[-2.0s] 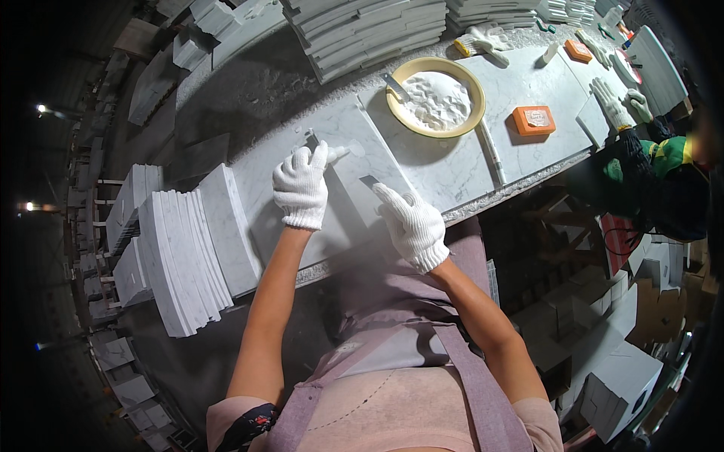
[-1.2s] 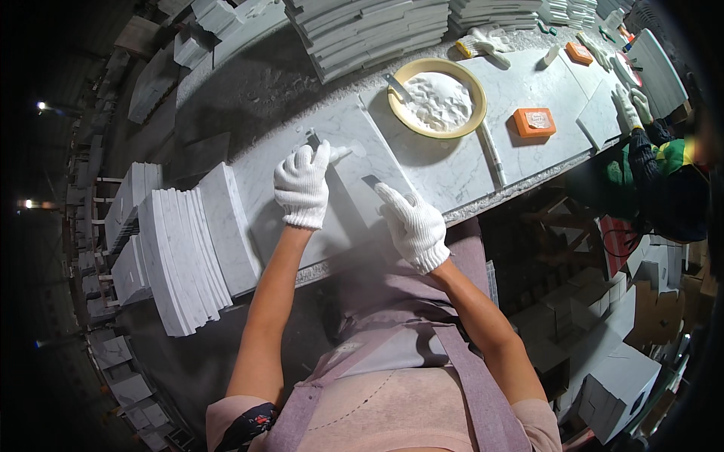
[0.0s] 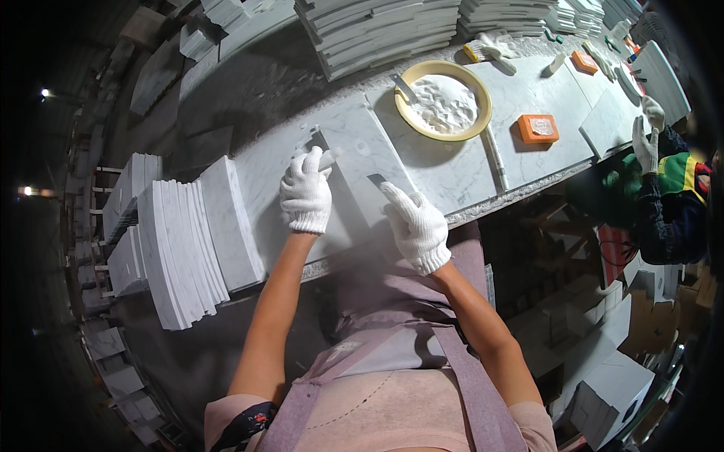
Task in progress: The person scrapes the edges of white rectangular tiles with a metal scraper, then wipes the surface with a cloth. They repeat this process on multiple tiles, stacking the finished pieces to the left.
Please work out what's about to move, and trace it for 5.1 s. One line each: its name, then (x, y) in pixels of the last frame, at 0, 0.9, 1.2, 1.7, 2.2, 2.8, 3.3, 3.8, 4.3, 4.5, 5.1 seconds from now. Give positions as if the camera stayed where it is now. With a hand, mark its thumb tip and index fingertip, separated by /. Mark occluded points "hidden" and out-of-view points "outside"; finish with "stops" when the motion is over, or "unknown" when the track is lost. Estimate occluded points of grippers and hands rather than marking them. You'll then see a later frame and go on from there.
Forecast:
small plastic glue bottle: (325, 160) (335, 187) stops
dark metal scraper blade: (380, 183) (429, 120) (428, 118) (417, 134) (389, 132) (401, 134) (408, 128) (383, 131) (385, 134) (397, 137) (393, 144)
left hand: (322, 170)/(315, 149) (345, 189)/(324, 179) stops
right hand: (392, 210)/(387, 185) (443, 128)/(437, 119) (436, 119)/(432, 112) (420, 141)/(419, 128) (398, 142)/(395, 126) (406, 145)/(411, 125) (410, 137)/(409, 118) (393, 139)/(386, 129) (397, 144)/(390, 134) (401, 144)/(397, 131) (406, 156)/(397, 144)

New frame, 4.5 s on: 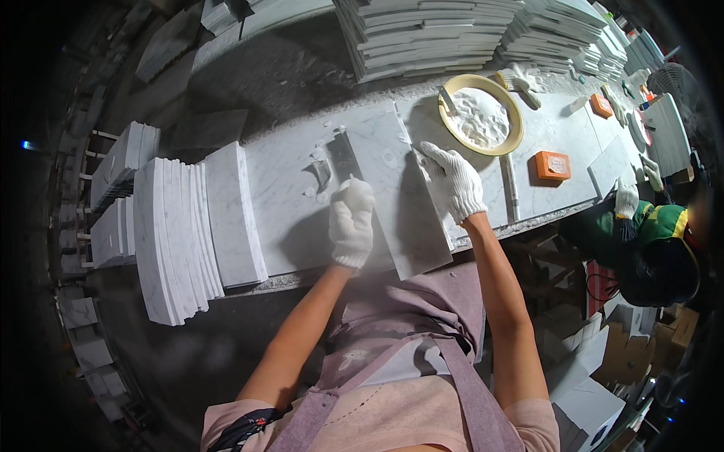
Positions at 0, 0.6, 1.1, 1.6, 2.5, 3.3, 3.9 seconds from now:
small plastic glue bottle: (358, 192) (355, 190) (356, 135) (368, 134) (374, 134) stops
dark metal scraper blade: (424, 153) (419, 160) (442, 163) stops
left hand: (366, 197)/(348, 183) (365, 195)/(347, 182) (346, 148)/(355, 121) (353, 138)/(366, 122) stops
right hand: (427, 160)/(424, 146) (431, 174)/(423, 160) (444, 185)/(447, 165) stops

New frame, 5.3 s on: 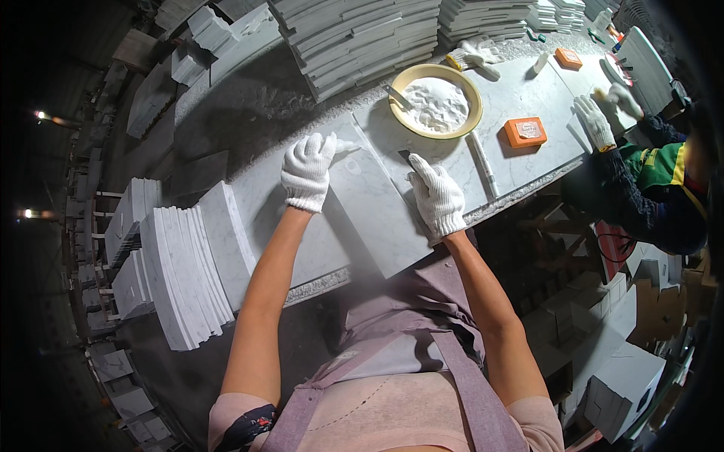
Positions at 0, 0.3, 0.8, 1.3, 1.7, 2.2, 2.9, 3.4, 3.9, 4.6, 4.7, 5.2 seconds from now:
white rectangular marble tile: (371, 195) (371, 195) (371, 195) (371, 195) (371, 195) (371, 195) (368, 198) (382, 210) (388, 215) stops
small plastic glue bottle: (338, 147) (340, 147) (338, 146) (260, 146) (269, 162) stops
dark metal scraper blade: (407, 157) (408, 157) (407, 157) (410, 156) (414, 158) (418, 157) (411, 212) (423, 234) (472, 254) (487, 258) (494, 254) (500, 255)
left hand: (325, 152)/(333, 136) (324, 153)/(334, 136) (325, 151)/(331, 136) (267, 153)/(260, 149) (279, 163)/(266, 163) (275, 172)/(250, 168) (381, 221)/(360, 203) (390, 235)/(373, 217) (393, 208)/(374, 169) (382, 176)/(381, 156) (393, 176)/(390, 156) (383, 172)/(377, 151)
right hand: (413, 179)/(412, 159) (413, 179)/(413, 158) (413, 179)/(413, 159) (417, 178)/(416, 155) (421, 176)/(420, 155) (424, 174)/(428, 146) (421, 229)/(419, 217) (435, 250)/(433, 239) (472, 268)/(470, 261) (487, 270)/(484, 266) (493, 267)/(489, 263) (499, 268)/(495, 264)

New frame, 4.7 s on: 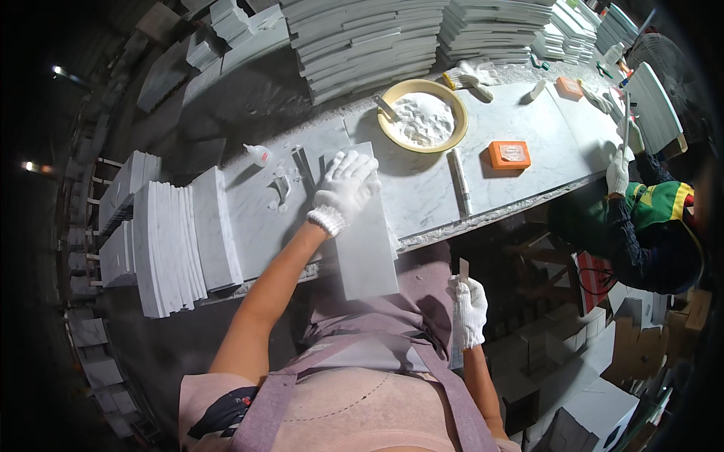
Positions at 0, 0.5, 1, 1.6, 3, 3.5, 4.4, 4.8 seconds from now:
dark metal scraper blade: (464, 271) (471, 273) (489, 258) (490, 256) (360, 173) (358, 173) (355, 179) (352, 197)
left hand: (372, 183)/(372, 163) (362, 178)/(360, 157) (350, 189)/(334, 158) (363, 211)/(344, 180) (376, 269)/(368, 238) stops
right hand: (460, 284)/(458, 280) (467, 286)/(465, 281) (488, 274)/(483, 266) (489, 273)/(482, 265) (378, 187)/(366, 170) (379, 188)/(366, 171) (374, 191)/(365, 177) (382, 203)/(358, 190)

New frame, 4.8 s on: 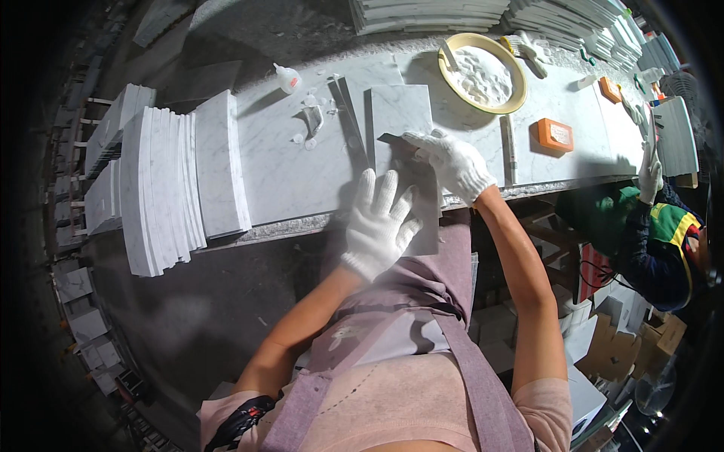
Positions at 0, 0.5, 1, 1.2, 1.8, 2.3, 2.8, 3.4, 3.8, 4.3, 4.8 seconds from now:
dark metal scraper blade: (397, 141) (430, 145) (450, 115) (436, 109) (411, 103) (409, 107) (409, 113) (410, 96) (409, 114) (401, 114) (401, 105)
left hand: (414, 223)/(410, 191) (417, 224)/(413, 188) (434, 257)/(437, 228) (425, 261)/(426, 238) (423, 262)/(424, 237) (423, 258)/(421, 242) (422, 259)/(421, 243) (424, 259)/(425, 238) (422, 258)/(419, 244) (418, 257)/(424, 237) (418, 256)/(423, 234)
right hand: (430, 154)/(405, 135) (447, 161)/(436, 140) (462, 136)/(460, 116) (453, 128)/(448, 108) (437, 118)/(425, 101) (442, 118)/(422, 105) (435, 125)/(421, 111) (438, 108)/(423, 91) (441, 121)/(423, 108) (427, 122)/(414, 108) (426, 115)/(412, 103)

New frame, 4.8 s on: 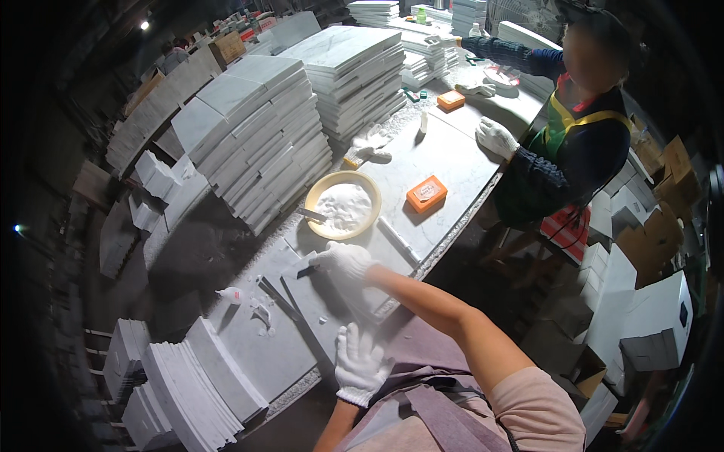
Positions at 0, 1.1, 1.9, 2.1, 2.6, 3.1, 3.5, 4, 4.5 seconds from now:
dark metal scraper blade: (308, 271) (371, 284) (401, 279) (402, 280) (391, 294) (397, 293) (367, 304) (333, 308) (340, 297)
metal scraper blade: (313, 215) (313, 215) (313, 215) (313, 215) (313, 215) (313, 215) (313, 215) (313, 215) (348, 230)
left hand: (393, 360)/(383, 344) (388, 361)/(379, 334) (400, 330)/(396, 306) (353, 301)/(337, 283) (333, 273)/(318, 258) (364, 310)/(357, 299) (388, 331)/(389, 318) (352, 321)/(358, 323) (346, 318)/(355, 321)
right hand: (327, 266)/(314, 264) (386, 290)/(379, 279) (418, 296)/(412, 284) (418, 297)/(413, 283) (409, 310)/(402, 296) (414, 309)/(409, 294) (389, 325)/(384, 306) (382, 312)/(374, 298) (311, 223)/(305, 199)

